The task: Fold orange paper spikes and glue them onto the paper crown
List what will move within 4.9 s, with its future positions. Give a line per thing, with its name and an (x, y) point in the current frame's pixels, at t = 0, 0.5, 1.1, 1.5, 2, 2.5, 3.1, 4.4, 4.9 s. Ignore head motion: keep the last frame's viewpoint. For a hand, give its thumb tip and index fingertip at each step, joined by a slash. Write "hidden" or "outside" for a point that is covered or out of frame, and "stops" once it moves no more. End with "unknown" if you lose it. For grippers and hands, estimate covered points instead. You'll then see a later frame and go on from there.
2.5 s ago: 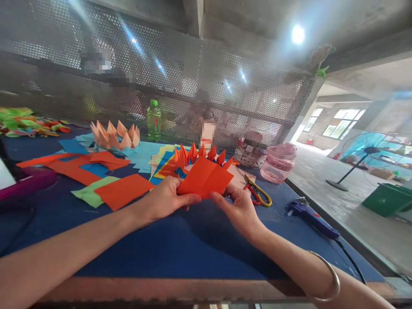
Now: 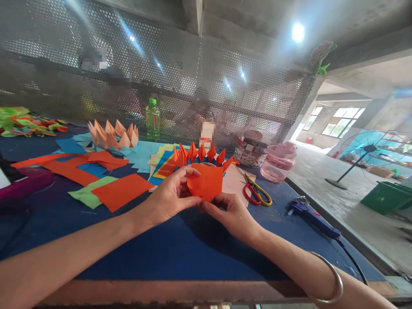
left hand: (203, 200)/(199, 177) (204, 203)/(201, 171) (205, 200)/(201, 170) (204, 184)/(197, 166) (205, 195)/(200, 202) (207, 199)/(202, 205) (207, 196)/(202, 202) (208, 201)/(203, 201) (204, 189)/(201, 204)

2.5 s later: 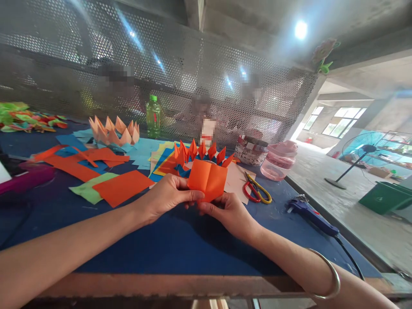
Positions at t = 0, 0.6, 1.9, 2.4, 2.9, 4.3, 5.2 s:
left hand: (207, 195)/(202, 201) (208, 193)/(202, 199) (209, 197)/(203, 197) (205, 185)/(202, 200) (205, 192)/(204, 190) (202, 185)/(203, 184) (204, 193)/(208, 187)
right hand: (198, 205)/(198, 213) (196, 205)/(197, 212) (199, 203)/(199, 210) (201, 202)/(201, 209) (213, 187)/(213, 176) (205, 201)/(196, 194) (210, 192)/(212, 198)

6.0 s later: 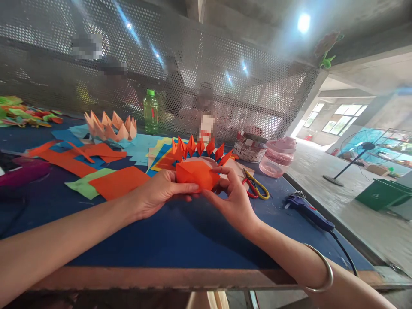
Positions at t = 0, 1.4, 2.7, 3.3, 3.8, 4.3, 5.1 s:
orange paper square: (197, 175) (201, 180) (205, 175) (202, 174) (206, 178) (212, 179) (199, 175)
left hand: (203, 188)/(201, 186) (203, 191)/(203, 190) (204, 189)/(198, 192) (202, 186)/(191, 191) (199, 176)/(192, 187) (207, 192)/(208, 187) (197, 179)/(199, 180)
right hand: (203, 190)/(212, 173) (201, 194)/(211, 175) (203, 190)/(212, 175) (202, 191)/(209, 175) (201, 196)/(205, 179) (200, 195)/(206, 179) (212, 192)/(202, 187)

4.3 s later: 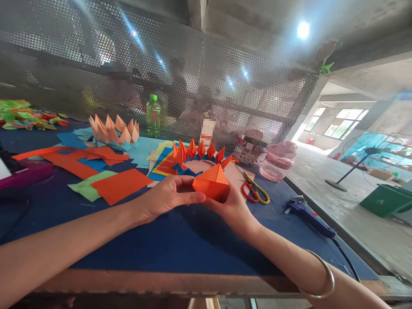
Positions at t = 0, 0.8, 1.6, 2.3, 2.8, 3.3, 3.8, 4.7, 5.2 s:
orange paper square: (212, 183) (199, 178) (202, 180) (202, 180) (202, 182) (201, 182) (203, 182) (208, 194) (211, 190)
left hand: (207, 195)/(207, 190) (198, 183)/(199, 184) (202, 190)/(200, 194) (206, 198)/(203, 195) (204, 199)/(203, 195) (204, 200)/(202, 196) (203, 200)/(203, 188) (202, 213)/(207, 191) (205, 204)/(196, 214)
right hand: (200, 198)/(206, 183) (212, 195)/(202, 190) (204, 193)/(208, 196) (205, 194)/(210, 197) (205, 195)/(218, 183) (203, 196)/(214, 177) (204, 196)/(213, 176) (201, 200)/(210, 179) (205, 194)/(213, 176)

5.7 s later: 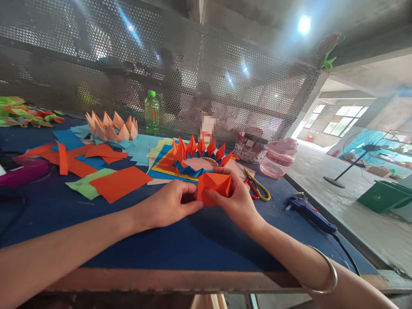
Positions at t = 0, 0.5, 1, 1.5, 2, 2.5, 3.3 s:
orange paper square: (214, 187) (214, 188) (209, 181) (209, 182) (205, 180) (206, 185) (202, 181)
left hand: (206, 204)/(204, 208) (206, 200)/(203, 206) (206, 192)/(198, 199) (207, 193)/(198, 199) (201, 189)/(192, 195) (205, 193)/(195, 204) (201, 186)/(194, 194)
right hand: (207, 190)/(215, 173) (206, 190)/(214, 173) (203, 194)/(212, 177) (202, 197)/(212, 180) (219, 174)/(212, 178) (213, 183)/(208, 187) (214, 183)/(219, 166)

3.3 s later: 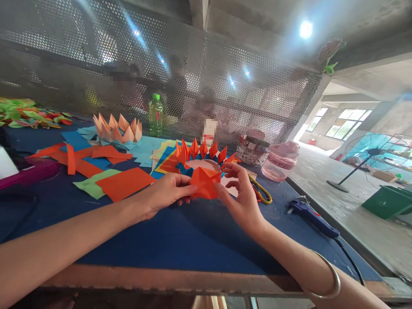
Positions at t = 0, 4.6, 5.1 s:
orange paper square: (205, 183) (208, 208) (206, 212)
right hand: (217, 185)/(222, 168) (205, 218)/(214, 197) (219, 211)/(215, 195)

